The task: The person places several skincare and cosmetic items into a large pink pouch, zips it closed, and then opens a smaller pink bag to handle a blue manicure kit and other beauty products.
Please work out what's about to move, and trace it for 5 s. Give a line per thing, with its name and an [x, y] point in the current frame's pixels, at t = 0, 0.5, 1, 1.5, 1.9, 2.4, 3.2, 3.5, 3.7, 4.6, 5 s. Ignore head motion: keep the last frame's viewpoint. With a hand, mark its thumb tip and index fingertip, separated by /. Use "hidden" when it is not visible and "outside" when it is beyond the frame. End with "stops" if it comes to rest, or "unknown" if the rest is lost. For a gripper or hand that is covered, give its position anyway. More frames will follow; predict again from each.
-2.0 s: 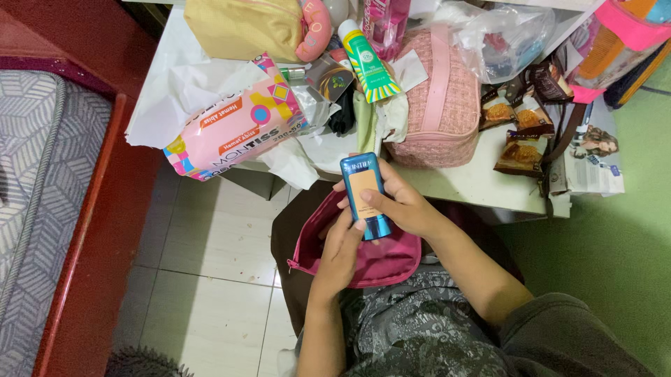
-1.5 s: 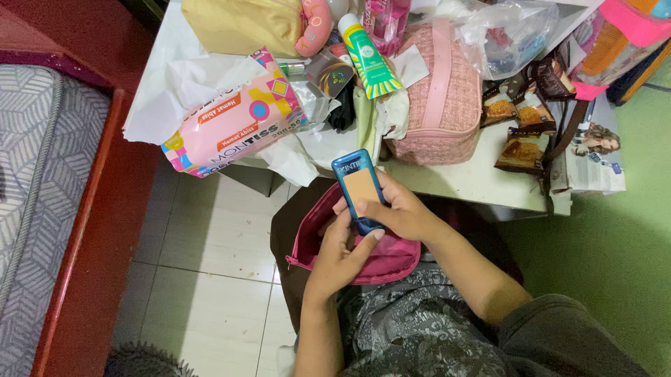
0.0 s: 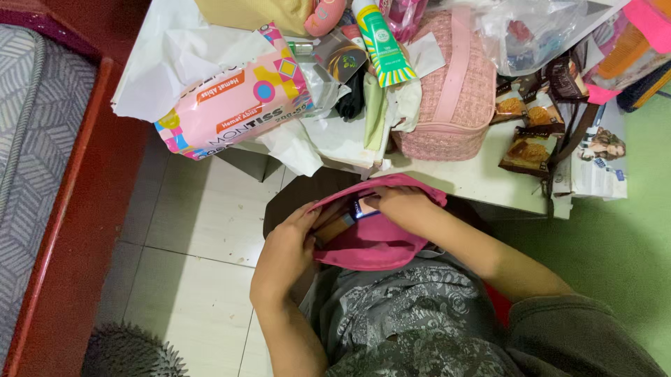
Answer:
large pink zip pouch: [372, 230] [379, 235] [378, 235] [377, 239] [379, 242] [379, 234] [382, 239] stops
blue cosmetic bottle with peach label: [367, 206] [389, 212] [389, 212] [389, 212] [389, 212] [389, 212] [389, 212] [389, 212] hidden hidden hidden
green tube with white cap: [382, 42] [380, 32] [394, 34] [374, 222] [367, 214] [384, 193] stops
round beige puff case: hidden hidden [386, 62] [386, 62] [386, 62] [386, 62] [342, 189] [341, 193] [356, 206] [358, 213] [358, 211]
left hand: [307, 241]/[319, 208] [316, 241]/[322, 205] [319, 242]/[323, 211] [320, 237]/[325, 203] [315, 235]/[329, 204] [318, 238]/[323, 209] [329, 197]/[343, 187] [323, 198]/[346, 194] [351, 215]/[352, 199] [335, 191]/[359, 207] [341, 202]/[363, 203]
right hand: [382, 210]/[363, 200] [385, 97]/[367, 64] [412, 67]/[415, 32] [393, 226]/[380, 214] [358, 228]/[350, 226] [395, 94]/[401, 76] [379, 169]/[371, 178] [378, 172]/[371, 178] [382, 195]/[365, 168] [381, 223]/[375, 220] [381, 220]/[374, 189]

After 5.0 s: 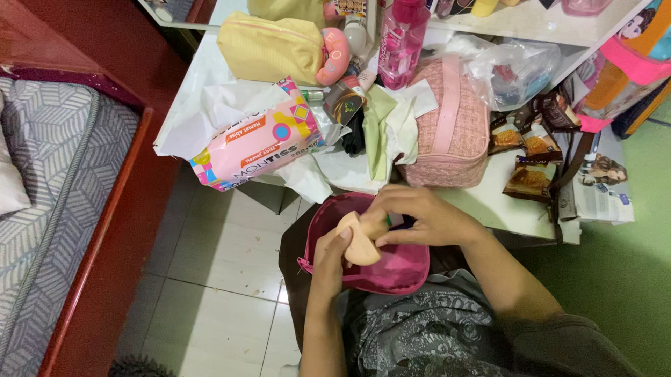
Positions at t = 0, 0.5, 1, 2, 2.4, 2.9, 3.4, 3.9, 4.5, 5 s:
left hand: [345, 228]/[365, 229] [348, 231]/[368, 226] [334, 226]/[359, 225] [349, 232]/[363, 220] [348, 231]/[361, 222] [359, 234]/[366, 227] [376, 242]/[362, 227] [366, 254]/[370, 242] [336, 241]/[318, 205] [319, 245]/[323, 238]
right hand: [382, 244]/[374, 215] [382, 230]/[362, 204] [390, 233]/[377, 217] [387, 232]/[396, 237] [385, 232]/[373, 214] [389, 234]/[372, 219] [376, 226]/[381, 224] [372, 221]/[365, 221] [379, 238]/[378, 218] [390, 233]/[383, 225]

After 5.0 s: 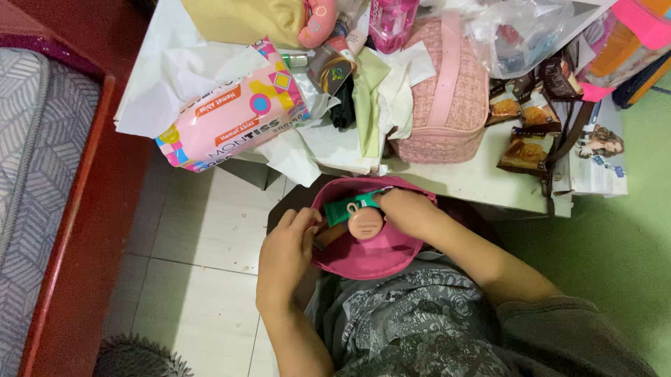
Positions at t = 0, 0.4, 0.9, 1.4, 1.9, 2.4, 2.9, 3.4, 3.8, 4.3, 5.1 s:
large pink zip pouch: [372, 241] [372, 248] [372, 252] [376, 249] [372, 252] [379, 245] [369, 228] [366, 214] [365, 218] [368, 244] [369, 242]
round beige puff case: [365, 223] [360, 227] [360, 230] [342, 232] stops
small reddish lip tint: [341, 47] [341, 47] [341, 47] [347, 50] [360, 61] [340, 232] stops
pair of small cosmetic tubes: [355, 38] [355, 38] [355, 38] [355, 38] [355, 38] [355, 38] [328, 49] [321, 41] [338, 16] [357, 222] [361, 222]
left hand: [311, 226]/[315, 219] [328, 231]/[332, 225] [325, 232]/[328, 227] [327, 234]/[329, 227] [321, 232]/[324, 226] [321, 224]/[322, 210] [314, 223]/[316, 208] [312, 216]/[315, 201] [307, 210]/[308, 202] [314, 222]/[318, 204] [316, 225]/[319, 204]
right hand: [386, 210]/[379, 202] [375, 229]/[372, 208] [373, 230]/[374, 220] [353, 75]/[350, 42] [385, 60]/[376, 60] [384, 190]/[366, 177] [339, 50]/[325, 38] [333, 47]/[317, 40] [337, 57]/[325, 27] [372, 219]/[370, 214] [377, 218]/[375, 213]

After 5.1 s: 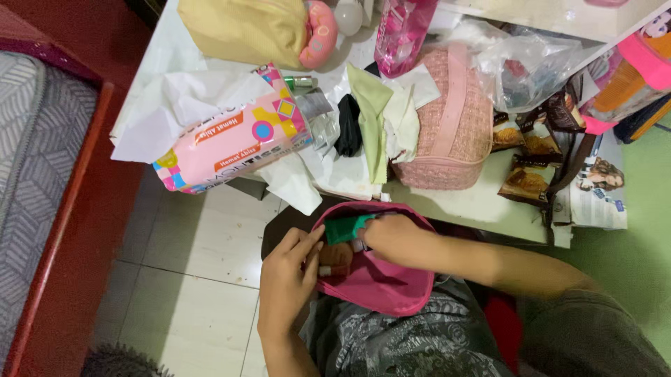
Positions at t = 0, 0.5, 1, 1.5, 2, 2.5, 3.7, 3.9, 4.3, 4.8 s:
pair of small cosmetic tubes: [362, 243] [383, 246] [383, 246] hidden hidden hidden hidden hidden hidden hidden
black and pale green face masks: [361, 120] [360, 103] [384, 100] [348, 254] [402, 253] stops
small silver foil packet: [325, 131] [325, 131] [325, 131] [325, 131] [325, 131] [351, 185] [351, 252] [351, 252] hidden hidden
white packet with black print: hidden hidden hidden [357, 92] [357, 92] [357, 92] [365, 65] [365, 72] [357, 246] [374, 247]
right hand: [378, 239]/[376, 234] [332, 146]/[342, 110] [394, 105]/[399, 70] [371, 245]/[361, 242] [348, 176]/[336, 151] [363, 196]/[353, 180] [367, 93]/[365, 88] [379, 104]/[382, 97] [375, 262]/[376, 256] [399, 108]/[398, 97]

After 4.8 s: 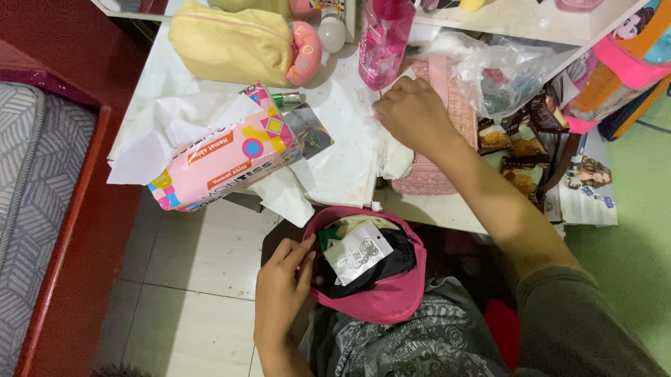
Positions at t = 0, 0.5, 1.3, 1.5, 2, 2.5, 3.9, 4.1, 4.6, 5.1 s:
large pink zip pouch: [367, 268] [368, 268] [367, 266] [365, 265] [367, 263] [369, 262] [373, 249] [390, 255] [387, 250] [366, 266]
white sachet: [396, 89] [384, 118] [352, 249] stops
small green vial with silver cap: [287, 99] [287, 99] [281, 95] [285, 95] [299, 115] [308, 101] [376, 266] hidden hidden hidden
dark grey sachet with round logo: [310, 132] [310, 132] [310, 132] [310, 132] [308, 142] [318, 132] hidden hidden [402, 264] hidden
left hand: [310, 255]/[314, 234] [310, 257]/[314, 235] [310, 252]/[312, 233] [309, 250]/[311, 233] [312, 250]/[314, 231] [310, 252]/[311, 234] [289, 288]/[282, 273] [300, 303]/[296, 293] [331, 298]/[319, 257] [440, 291]/[427, 253]
right hand: [383, 117]/[382, 107] [410, 110]/[409, 110] [300, 109]/[282, 91] [302, 102]/[294, 87] [300, 136]/[315, 97] [310, 120]/[323, 100] [443, 226]/[426, 205] [470, 223]/[460, 209] [453, 223]/[460, 210] [425, 266]/[431, 259]

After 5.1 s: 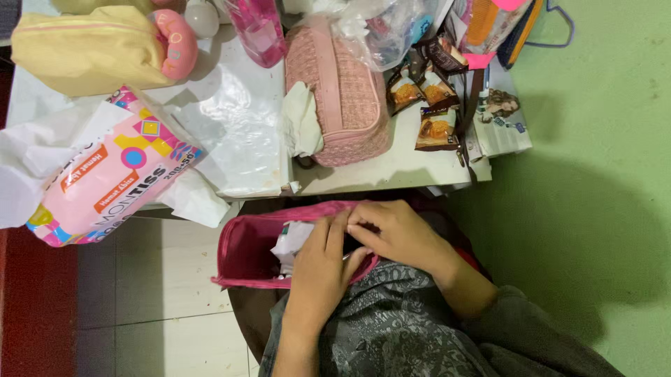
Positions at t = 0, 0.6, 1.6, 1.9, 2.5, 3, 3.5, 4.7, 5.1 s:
large pink zip pouch: [288, 246] [322, 231] [337, 229] [333, 229] [318, 240] [193, 287] [158, 80] [175, 84] [175, 84]
clear plastic bag of cotton pads: [380, 25] [380, 25] [380, 25] [380, 25] [380, 25] [380, 25] [380, 25] [406, 113] [342, 99]
left hand: [365, 252]/[346, 217] [270, 293]/[238, 257] [277, 281]/[271, 271] [299, 284]/[276, 254] [271, 262]/[265, 262] [91, 345]/outside [41, 194]/[53, 166] [420, 146]/[409, 95] [362, 137]/[339, 110]
right hand: [350, 231]/[355, 222] [400, 183]/[406, 178] [290, 273]/[284, 265] [293, 266]/[290, 259] [342, 204]/[350, 200] [376, 183]/[403, 133] [253, 180]/[210, 122] [446, 145]/[463, 120] [418, 158]/[426, 118]

